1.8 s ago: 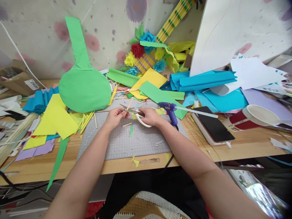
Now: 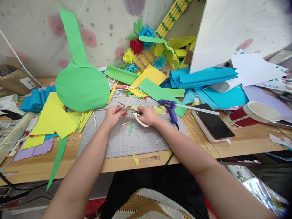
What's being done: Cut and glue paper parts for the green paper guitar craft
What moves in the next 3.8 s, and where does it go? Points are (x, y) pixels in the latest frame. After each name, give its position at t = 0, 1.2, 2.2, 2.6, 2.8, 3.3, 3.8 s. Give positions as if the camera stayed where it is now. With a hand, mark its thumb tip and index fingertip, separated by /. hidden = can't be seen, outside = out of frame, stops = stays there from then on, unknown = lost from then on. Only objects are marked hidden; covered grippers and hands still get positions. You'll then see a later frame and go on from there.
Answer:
long wooden stick: (127, 105) (128, 102) (129, 103) (129, 103) (129, 103) (128, 103) (126, 99)

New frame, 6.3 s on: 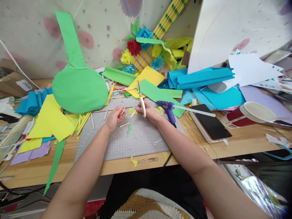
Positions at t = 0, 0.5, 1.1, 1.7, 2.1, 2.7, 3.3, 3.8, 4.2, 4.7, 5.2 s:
white-handled scissors: (141, 101) (141, 102) (141, 102) (134, 114) (133, 115) (133, 113) (133, 114) (136, 109) (137, 107) (143, 104) (143, 104)
left hand: (125, 107)/(125, 113) (127, 111)/(125, 113) (102, 113)/(101, 114) (126, 110)/(123, 111) (126, 111)/(123, 113) (125, 110)/(122, 113) (125, 110)/(123, 114) (123, 108)/(123, 111) (117, 110)/(117, 114) (124, 108)/(120, 110) (123, 110)/(124, 108)
right hand: (135, 109)/(138, 106) (133, 108)/(137, 108) (134, 106)/(137, 107) (132, 120)/(138, 115) (131, 121)/(136, 116) (130, 118)/(137, 117) (130, 120)/(136, 116) (134, 112)/(139, 111) (139, 110)/(142, 106) (140, 107)/(137, 104) (139, 110)/(136, 107)

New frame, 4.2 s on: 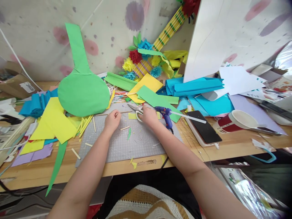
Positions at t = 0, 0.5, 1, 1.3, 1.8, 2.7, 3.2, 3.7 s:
white-handled scissors: (137, 111) (143, 109) stops
short wooden stick: (125, 128) (125, 128) (125, 128) (125, 128) (124, 126) (123, 119) stops
left hand: (119, 114)/(118, 117) (125, 112)/(121, 114) (124, 114)/(125, 112) (121, 116)/(122, 112) (104, 113)/(102, 116) (81, 100)/(76, 101) (71, 104)/(65, 101) unknown
right hand: (139, 115)/(142, 110) (141, 112)/(138, 109) (139, 114)/(136, 111) (136, 115)/(135, 114) (127, 125)/(128, 124) (132, 112)/(137, 120) (135, 114)/(136, 117) (135, 114)/(136, 118)

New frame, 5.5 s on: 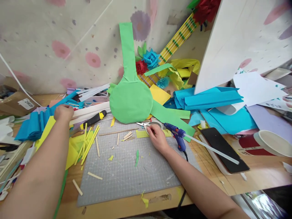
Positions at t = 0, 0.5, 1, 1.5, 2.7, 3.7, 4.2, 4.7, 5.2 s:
blue crepe paper strip: (70, 103) (79, 105) (91, 107) (140, 145) (152, 140) (149, 137) (149, 138) (149, 135) (148, 136)
short wooden stick: (97, 146) (97, 146) (97, 146) (97, 146) (97, 146) hidden hidden (132, 132) (138, 138)
right hand: (148, 127)/(149, 132) (146, 127)/(148, 132) (145, 131)/(146, 132) (141, 143)/(140, 131) (157, 131)/(155, 128) (146, 140)/(144, 137) (148, 144)/(144, 134) (143, 155)/(140, 134) (146, 140)/(142, 129)

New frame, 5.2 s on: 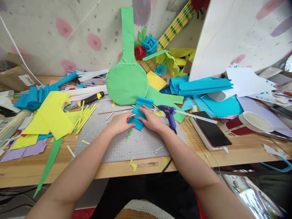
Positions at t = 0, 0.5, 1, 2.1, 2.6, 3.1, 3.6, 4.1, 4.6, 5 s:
blue crepe paper strip: (141, 113) (134, 113) (134, 115) (137, 112) (135, 118) (138, 113) (136, 114) (136, 118) stops
short wooden stick: (131, 116) (119, 113) (121, 114) (128, 118) (129, 116) (121, 113) (131, 103) (123, 111) (127, 111) (126, 109)
left hand: (135, 125)/(133, 120) (118, 117)/(119, 120) (124, 118)/(122, 113) (129, 122)/(124, 113) (124, 120)/(122, 113) (123, 116)/(121, 112) (122, 112)/(117, 106) (124, 114)/(118, 105) (124, 112)/(122, 111) (123, 110)/(121, 111)
right hand: (139, 118)/(136, 108) (137, 119)/(139, 108) (138, 115)/(137, 108) (135, 117)/(133, 117) (136, 114)/(134, 115) (126, 117)/(125, 116) (136, 107)/(136, 107) (128, 114)/(129, 114) (129, 114)/(129, 110) (131, 110)/(130, 110)

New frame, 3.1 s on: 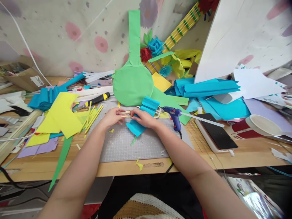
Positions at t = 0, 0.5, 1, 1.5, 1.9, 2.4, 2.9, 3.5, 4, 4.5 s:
blue crepe paper strip: (144, 114) (141, 116) (142, 119) (142, 119) (142, 119) (140, 121) (140, 122) (139, 121) (134, 115) (141, 110)
short wooden stick: (127, 114) (137, 104) (130, 112) (133, 113) (132, 111) (133, 114) (133, 115) (132, 112) (138, 102) (128, 113)
left hand: (129, 117)/(126, 113) (128, 113)/(123, 107) (130, 115)/(124, 106) (131, 113)/(128, 112) (129, 111)/(127, 112) (133, 117)/(133, 116) (132, 117)/(134, 117) (131, 113)/(130, 110) (128, 111)/(124, 111) (132, 113)/(130, 110)
right hand: (132, 118)/(131, 117) (142, 108)/(141, 108) (134, 115)/(135, 115) (135, 115)/(135, 111) (137, 111)/(135, 111) (136, 114)/(132, 114) (135, 114)/(134, 114) (137, 116)/(136, 114) (135, 110)/(134, 111) (129, 119)/(133, 122)

